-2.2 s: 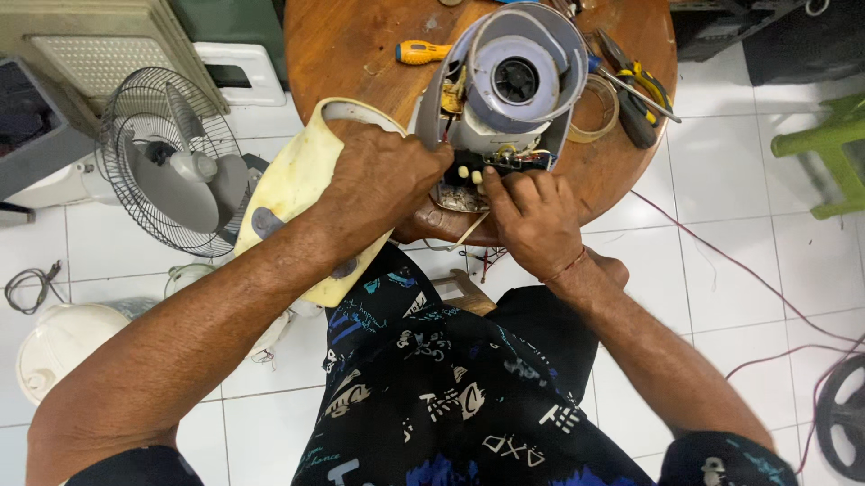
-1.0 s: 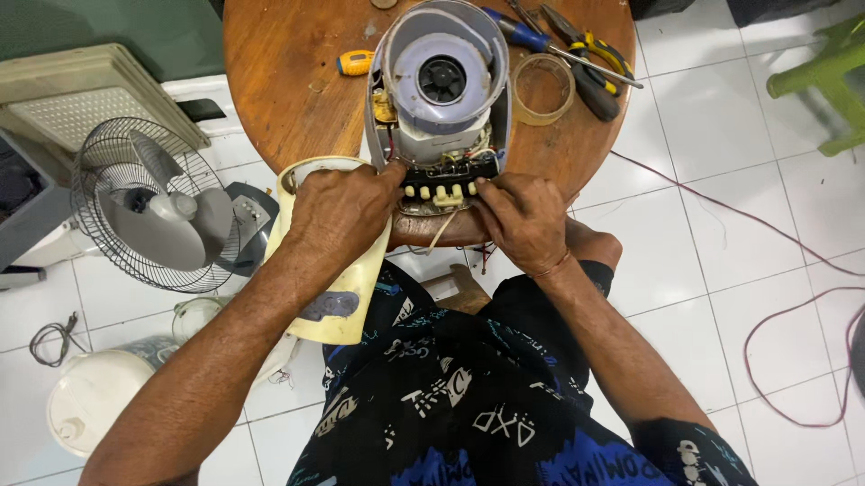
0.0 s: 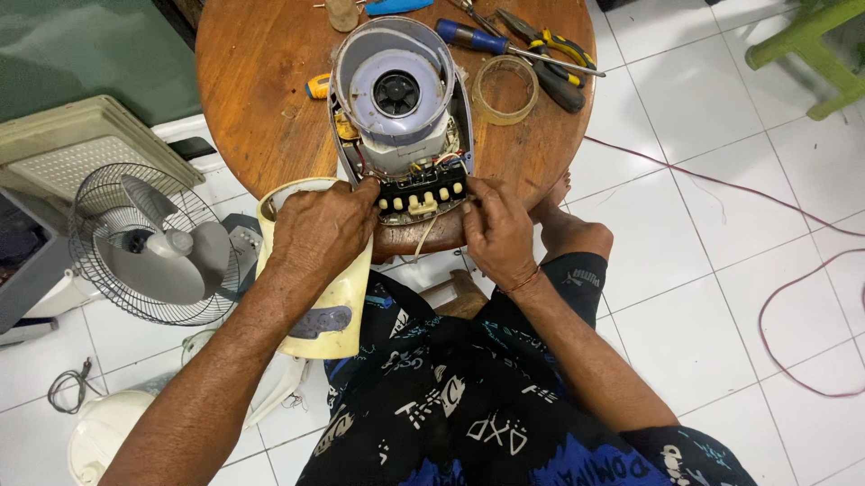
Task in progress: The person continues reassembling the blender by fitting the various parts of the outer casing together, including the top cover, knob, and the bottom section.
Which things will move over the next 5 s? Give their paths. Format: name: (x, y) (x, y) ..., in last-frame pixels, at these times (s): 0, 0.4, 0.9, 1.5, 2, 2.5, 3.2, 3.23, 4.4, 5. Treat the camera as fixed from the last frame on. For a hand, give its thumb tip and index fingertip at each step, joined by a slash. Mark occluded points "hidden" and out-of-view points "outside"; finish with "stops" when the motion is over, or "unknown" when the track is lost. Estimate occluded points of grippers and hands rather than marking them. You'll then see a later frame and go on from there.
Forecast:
cream blender outer casing: (318, 270) (314, 272) (323, 279) (321, 285) (318, 276) (319, 279) (323, 275) (323, 275) (281, 238) (394, 108)
left hand: (372, 214)/(363, 212) (367, 213)/(367, 210) (372, 219)/(369, 196) (376, 216)/(373, 194) (375, 215)/(367, 198) (376, 214)/(368, 197) (379, 215)/(365, 202) (378, 216)/(366, 202) (138, 117)/(148, 98) (401, 82)/outside
right hand: (468, 207)/(466, 184) (491, 213)/(460, 172) (500, 180)/(450, 145) (470, 185)/(479, 181) (485, 176)/(481, 186) (484, 183)/(494, 175) (460, 194)/(448, 173) (460, 195)/(449, 173) (434, 371)/(414, 277) (443, 252)/(486, 145)

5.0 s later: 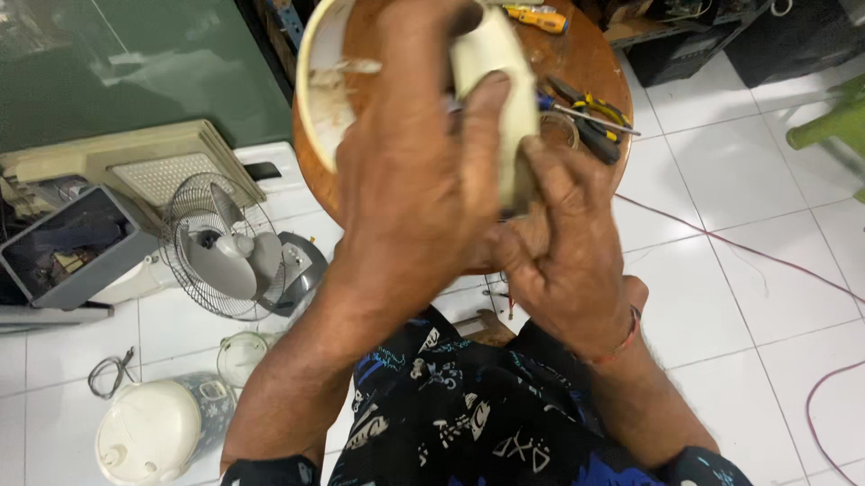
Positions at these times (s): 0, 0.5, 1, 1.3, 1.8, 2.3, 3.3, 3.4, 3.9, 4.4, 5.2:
cream blender outer casing: (480, 115) (501, 201) (464, 163) (464, 145) (464, 152) (461, 158) (467, 152) (469, 151) (461, 153) (465, 146) (461, 152)
left hand: (494, 92)/(470, 24) (410, 216)/(333, 149) (403, 198)/(384, 154) (406, 168)/(384, 134) (417, 163)/(395, 134) (418, 177)/(394, 150) (425, 130)/(406, 91) (423, 135)/(401, 98) (410, 126)/(401, 98) (407, 106)/(411, 85) (402, 89)/(405, 139)
right hand: (496, 236)/(539, 153) (563, 200)/(575, 172) (531, 176)/(541, 147) (521, 155)/(536, 122) (518, 159)/(529, 131) (514, 164)/(526, 132) (519, 155)/(527, 122) (519, 143)/(534, 91) (502, 101)/(498, 60) (508, 70)/(492, 43) (505, 73)/(491, 69)

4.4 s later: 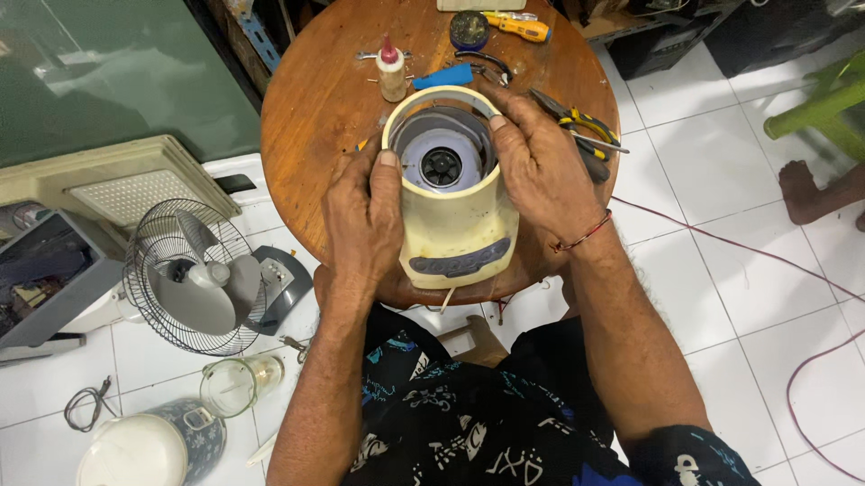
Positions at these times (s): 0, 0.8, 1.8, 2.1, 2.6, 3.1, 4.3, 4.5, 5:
cream blender outer casing: (451, 200) (447, 201) (446, 182) (440, 157) (442, 161) (446, 163) (406, 179) (404, 176) (428, 180)
grey blender motor base: (441, 166) (441, 166) (447, 178) (446, 178) (443, 184) (444, 186) (420, 187) (419, 180) (413, 190)
left hand: (386, 162)/(389, 132) (380, 140)/(385, 189) (396, 163)/(380, 138) (407, 170)/(379, 141) (432, 212)/(366, 151) (417, 187)/(373, 160) (382, 190)/(382, 145) (379, 182)/(378, 148) (377, 173)/(380, 151)
right hand: (495, 122)/(476, 87) (491, 117)/(475, 107) (506, 154)/(482, 132) (501, 154)/(493, 130) (504, 169)/(498, 141) (504, 187)/(502, 139) (415, 195)/(429, 160) (412, 189)/(429, 155) (435, 211)/(442, 174)

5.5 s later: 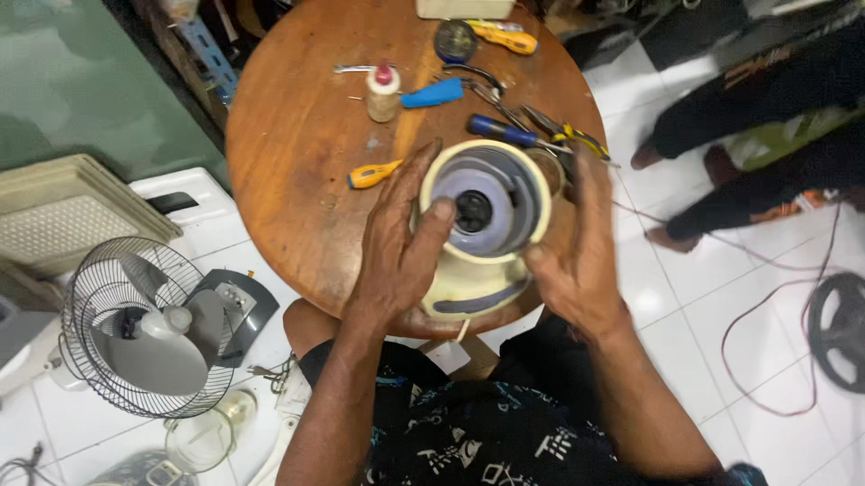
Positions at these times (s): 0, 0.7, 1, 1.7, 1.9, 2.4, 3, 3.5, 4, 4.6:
cream blender outer casing: (481, 236) (498, 237) (513, 242) (498, 256) (486, 254) (490, 260) (509, 255) (502, 255) (498, 252) (485, 241)
grey blender motor base: (473, 216) (493, 214) (536, 212) (513, 238) (497, 237) (492, 237) (489, 232) (494, 232) (485, 218) (472, 214)
left hand: (438, 213)/(429, 157) (471, 196)/(454, 147) (561, 217)/(495, 135) (505, 256)/(475, 167) (491, 259)/(465, 168) (500, 251)/(468, 166) (520, 243)/(483, 160) (509, 241)/(477, 158) (505, 233)/(466, 150) (483, 237)/(450, 148)
right hand: (527, 266)/(566, 168) (525, 261)/(531, 209) (517, 278)/(533, 221) (527, 293)/(507, 255) (493, 309)/(496, 250) (486, 298)/(500, 251) (488, 296)/(497, 245) (496, 294)/(498, 234) (492, 273)/(479, 217) (491, 267)/(472, 210)

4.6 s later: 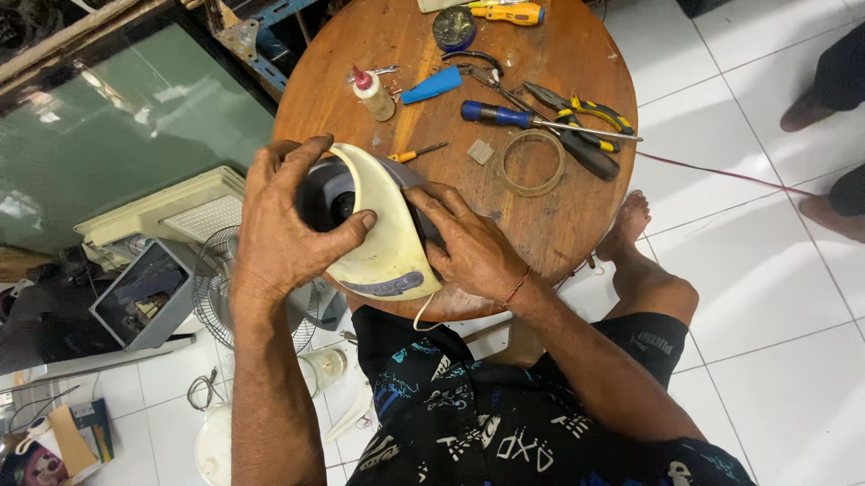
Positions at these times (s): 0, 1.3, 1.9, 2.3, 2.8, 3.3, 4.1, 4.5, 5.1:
cream blender outer casing: (376, 229) (345, 217) (346, 224) (343, 224) (358, 227) (381, 223) (361, 224) (347, 204) (328, 165)
grey blender motor base: (409, 203) (353, 210) (341, 211) (339, 210) (351, 207) (377, 204) (384, 313) (394, 289) (384, 207)
left hand: (367, 226)/(334, 148) (370, 271)/(278, 176) (367, 274)/(298, 183) (373, 273)/(300, 186) (374, 283)/(303, 199) (373, 301)/(324, 217) (329, 253)/(309, 209) (403, 328)/(368, 242) (353, 266)/(319, 200)
right hand: (435, 253)/(408, 199) (442, 250)/(421, 197) (353, 230)/(362, 143) (360, 218)/(349, 146) (373, 271)/(405, 164) (406, 292)/(434, 195) (390, 240)/(419, 184) (378, 211)/(417, 154) (376, 270)/(379, 164)

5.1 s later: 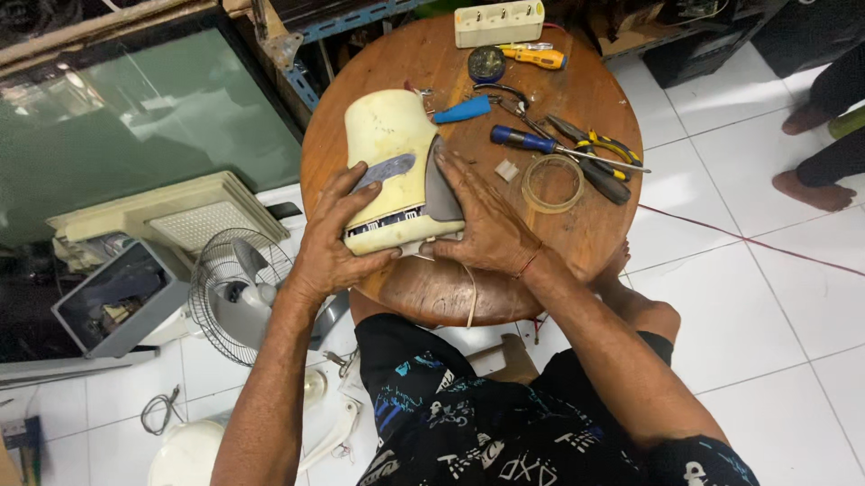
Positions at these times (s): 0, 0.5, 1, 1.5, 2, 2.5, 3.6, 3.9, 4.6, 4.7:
cream blender outer casing: (389, 162) (407, 162) (401, 150) (402, 147) (396, 156) (403, 168) (447, 176) (435, 171) (425, 171) (425, 173)
grey blender motor base: (435, 205) (437, 203) (432, 202) (429, 197) (433, 198) (426, 231) (459, 233) (437, 228) (446, 233) (443, 232)
left hand: (398, 260)/(378, 192) (406, 241)/(380, 182) (407, 201)/(389, 167) (404, 199)/(386, 168) (406, 225)/(382, 176) (446, 255)/(398, 185) (494, 267)/(426, 182) (467, 251)/(425, 186) (455, 266)/(428, 211) (448, 260)/(426, 213)
right hand: (421, 264)/(434, 166) (424, 262)/(438, 192) (417, 261)/(420, 205) (418, 262)/(424, 204) (424, 258)/(430, 202) (440, 277)/(433, 191) (527, 204)/(522, 179) (496, 231)/(507, 184) (458, 259)/(466, 198) (454, 256)/(460, 200)

